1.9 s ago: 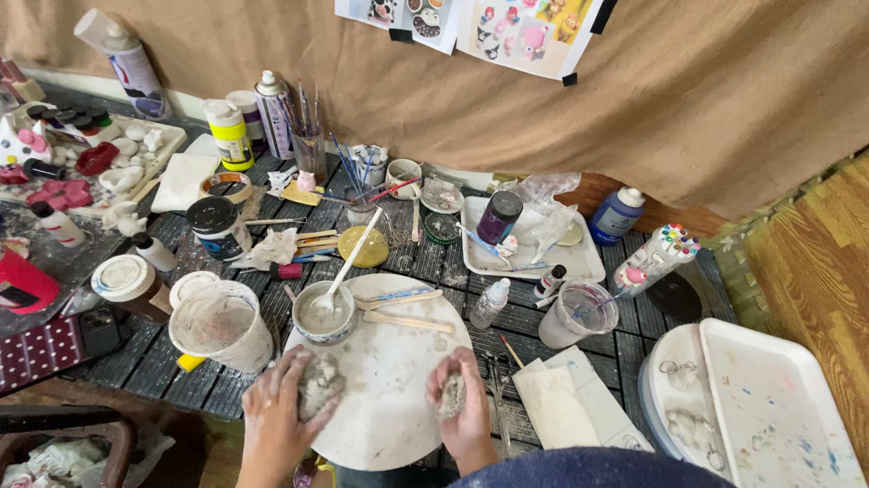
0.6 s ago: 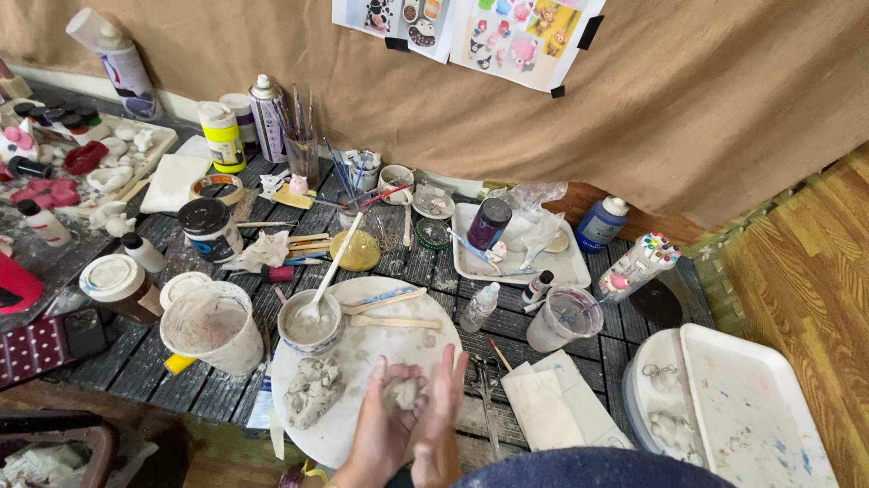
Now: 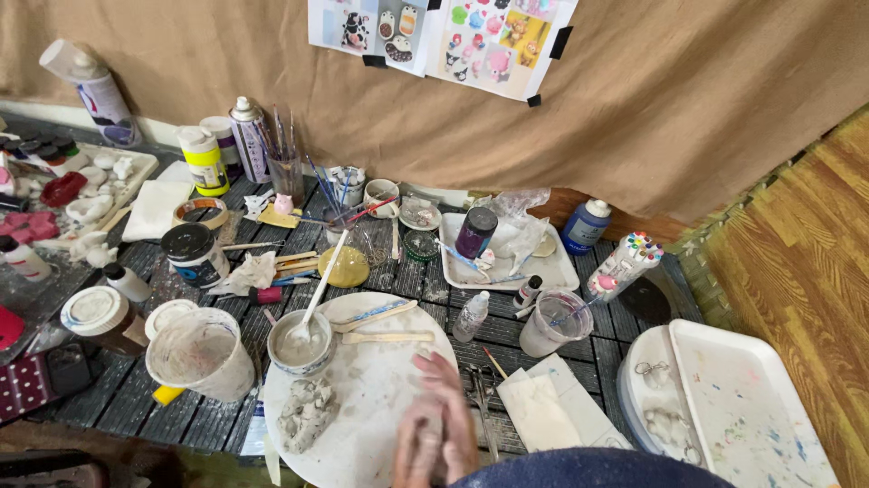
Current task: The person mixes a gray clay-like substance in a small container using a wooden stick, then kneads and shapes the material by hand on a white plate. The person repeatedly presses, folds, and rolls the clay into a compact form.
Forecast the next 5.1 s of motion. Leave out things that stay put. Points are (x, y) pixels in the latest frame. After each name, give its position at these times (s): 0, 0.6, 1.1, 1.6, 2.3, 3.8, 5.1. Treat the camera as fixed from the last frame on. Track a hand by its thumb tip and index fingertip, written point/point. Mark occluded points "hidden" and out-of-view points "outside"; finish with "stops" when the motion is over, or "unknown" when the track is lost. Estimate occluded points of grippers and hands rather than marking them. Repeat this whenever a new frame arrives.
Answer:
small gray clay piece: (430, 434) (430, 447) (420, 442) (394, 453) (416, 431) (411, 427) (416, 414)
left hand: (440, 425)/(442, 397) (382, 406)/(420, 350) (376, 399)/(417, 352) (330, 400)/(391, 335) (406, 408)/(412, 348) (421, 458)/(406, 411) (419, 450)/(407, 395)
right hand: (457, 438)/(428, 384) (427, 432)/(458, 385) (420, 437)/(433, 364) (403, 441)/(427, 365) (418, 443)/(458, 360) (420, 427)/(409, 406) (415, 429)/(416, 393)

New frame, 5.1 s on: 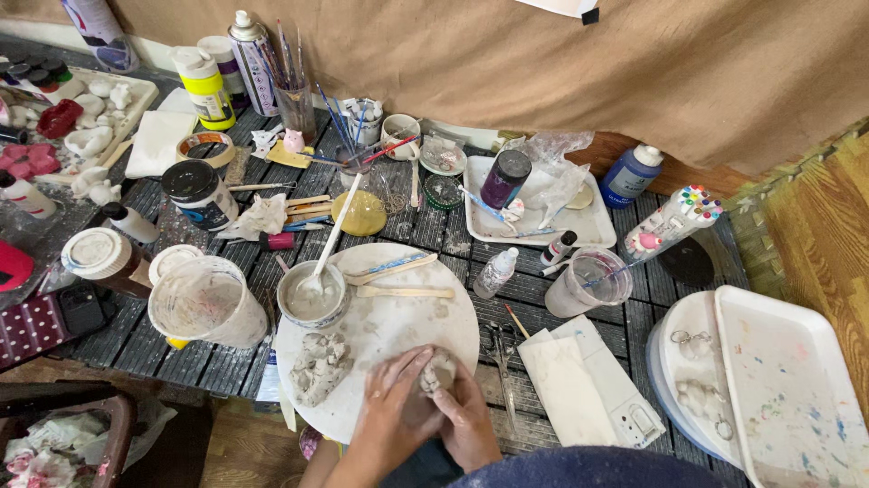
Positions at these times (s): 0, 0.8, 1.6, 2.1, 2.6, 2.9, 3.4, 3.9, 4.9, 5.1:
small gray clay piece: (436, 373) (430, 363) (431, 369) (418, 349) (436, 359) (434, 365) (412, 349) (413, 366) (409, 373) (415, 378)
left hand: (439, 409)/(428, 355) (427, 385)/(421, 353) (420, 377)/(416, 357) (418, 373)/(403, 350) (424, 381)/(419, 354) (422, 376)/(416, 357) (402, 365)/(391, 347) (414, 375)/(401, 369) (399, 374)/(398, 364) (403, 377)/(400, 389)
right hand: (435, 387)/(435, 348) (445, 367)/(437, 343) (434, 364)/(440, 361) (431, 357)/(434, 331) (437, 363)/(432, 344) (432, 367)/(429, 354) (432, 354)/(425, 332) (428, 358)/(423, 347) (414, 378)/(411, 362) (420, 374)/(407, 373)

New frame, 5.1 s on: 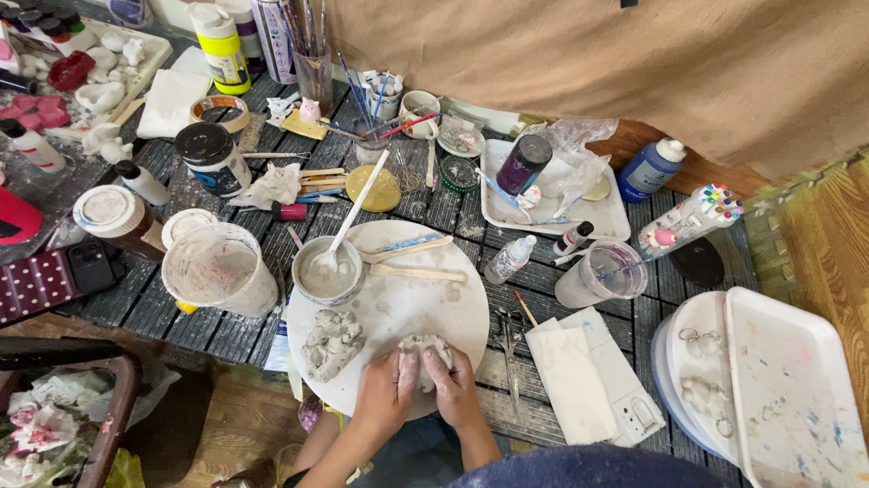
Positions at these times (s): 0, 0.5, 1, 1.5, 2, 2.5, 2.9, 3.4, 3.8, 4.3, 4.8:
small gray clay piece: (424, 358) (417, 336) (422, 354) (426, 369) (431, 365) (429, 361) (430, 352) (413, 362) (438, 341) (427, 340) (430, 351)
left hand: (413, 357)/(408, 368) (412, 357)/(413, 341) (420, 360)/(427, 349) (414, 355)/(410, 363) (421, 357)/(422, 351) (436, 375)/(427, 357) (425, 363)/(418, 345) (404, 354)/(398, 350) (420, 360)/(412, 340) (418, 355)/(410, 333) (414, 356)/(410, 341)
right hand: (430, 355)/(416, 352) (425, 359)/(415, 347) (433, 353)/(416, 361) (441, 369)/(424, 354) (445, 345)/(433, 333) (438, 341)/(434, 335) (447, 341)/(441, 336) (412, 379)/(415, 351) (434, 346)/(443, 322) (444, 345)/(441, 324) (459, 342)/(451, 338)

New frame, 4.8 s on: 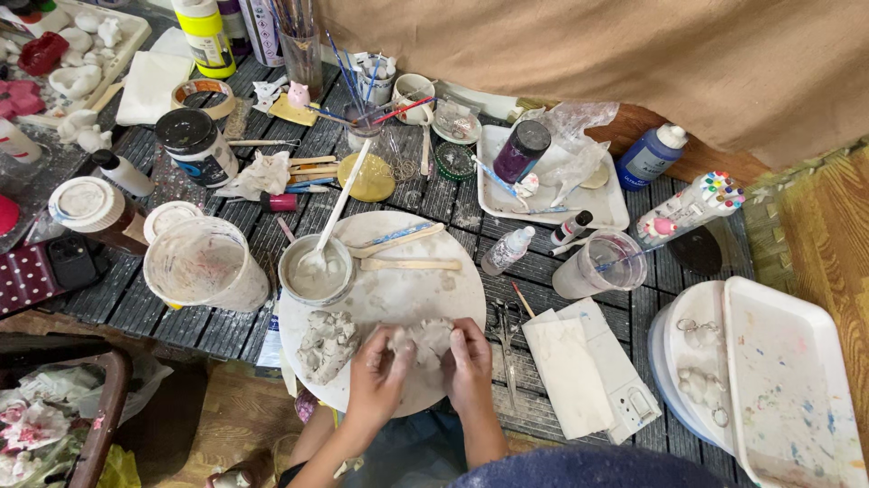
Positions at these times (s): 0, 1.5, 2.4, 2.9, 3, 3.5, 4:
small gray clay piece: (425, 342) (427, 346) (435, 345) (435, 338) (439, 338) (450, 329) (451, 327)
left hand: (408, 346)/(404, 332) (421, 359)/(413, 342) (428, 360)/(419, 333) (413, 347)/(414, 329) (416, 356)/(405, 320) (420, 354)/(415, 337) (422, 351)/(415, 335)
right hand: (454, 331)/(446, 327) (433, 347)/(436, 320) (464, 327)/(451, 324) (432, 350)/(437, 332) (438, 339)/(442, 331) stops

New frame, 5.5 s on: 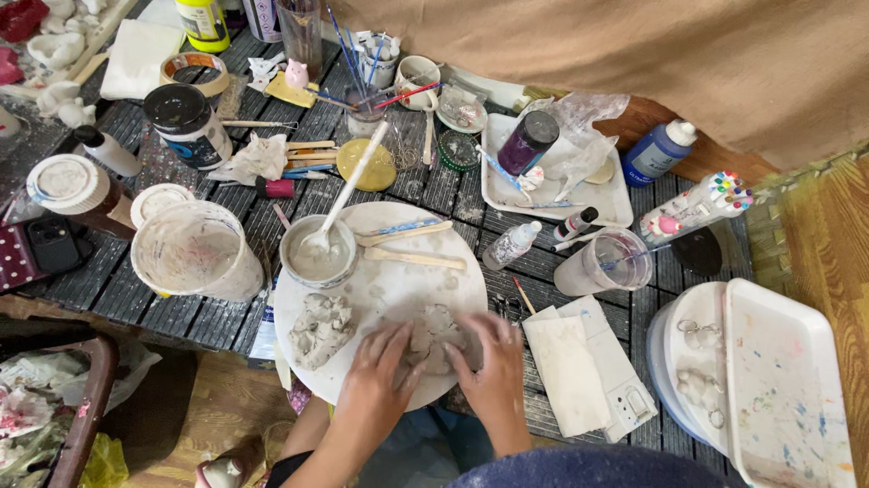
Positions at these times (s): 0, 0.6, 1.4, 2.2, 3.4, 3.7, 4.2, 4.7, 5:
small gray clay piece: (436, 339) (411, 342) (429, 344) (432, 339) (434, 330) (434, 333) (438, 333) (430, 339) (429, 338)
left hand: (418, 369)/(401, 325) (381, 372)/(382, 336) (402, 372)/(392, 335) (405, 371)/(399, 337) (419, 361)/(420, 322) (415, 365)/(412, 332) (424, 376)/(416, 354) (427, 393)/(417, 364) (423, 399)/(417, 353)
right hand: (448, 346)/(464, 318) (385, 342)/(391, 281) (450, 324)/(447, 321) (460, 305)/(455, 296) (445, 345)/(439, 311) (447, 335)/(451, 314) (450, 352)/(433, 332) (443, 376)/(436, 356) (448, 376)/(449, 342)

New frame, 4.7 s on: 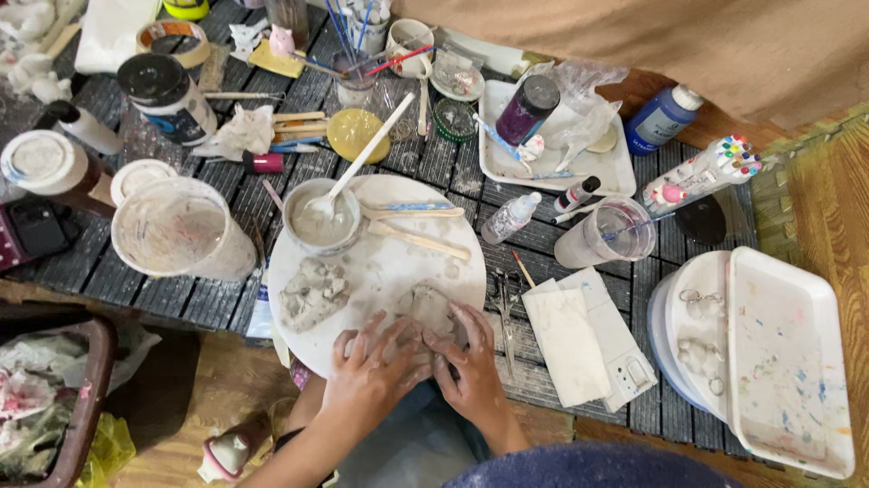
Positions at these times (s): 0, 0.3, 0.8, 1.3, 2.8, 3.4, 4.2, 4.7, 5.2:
small gray clay piece: (424, 319) (423, 317) (423, 316) (423, 321) (412, 325) stops
large rough gray clay lump: (315, 293) (315, 293) (315, 293) (313, 321) (300, 278) (300, 278) (300, 278) (300, 278) hidden
small bowl of gray paste: (322, 217) (322, 217) (322, 217) (322, 217) (322, 217) (322, 217) (322, 217) (321, 205) (339, 198)
long white spoon: (365, 153) (365, 153) (365, 153) (365, 153) (365, 153) (365, 153) (365, 153) (364, 188) (417, 213)
left hand: (422, 372)/(412, 343) (418, 378)/(411, 333) (387, 377)/(384, 335) (344, 333)/(313, 289) (390, 363)/(386, 328) (395, 363)/(379, 312) (388, 362)/(381, 327) (354, 245)/(279, 157) (357, 240)/(306, 174)
right hand: (439, 355)/(430, 335) (444, 355)/(443, 321) (441, 345)/(438, 317) (435, 314)/(430, 302) (413, 354)/(394, 330) (419, 349)/(405, 338) (449, 331)/(431, 320) (378, 190)/(379, 184) (436, 219)/(419, 209)

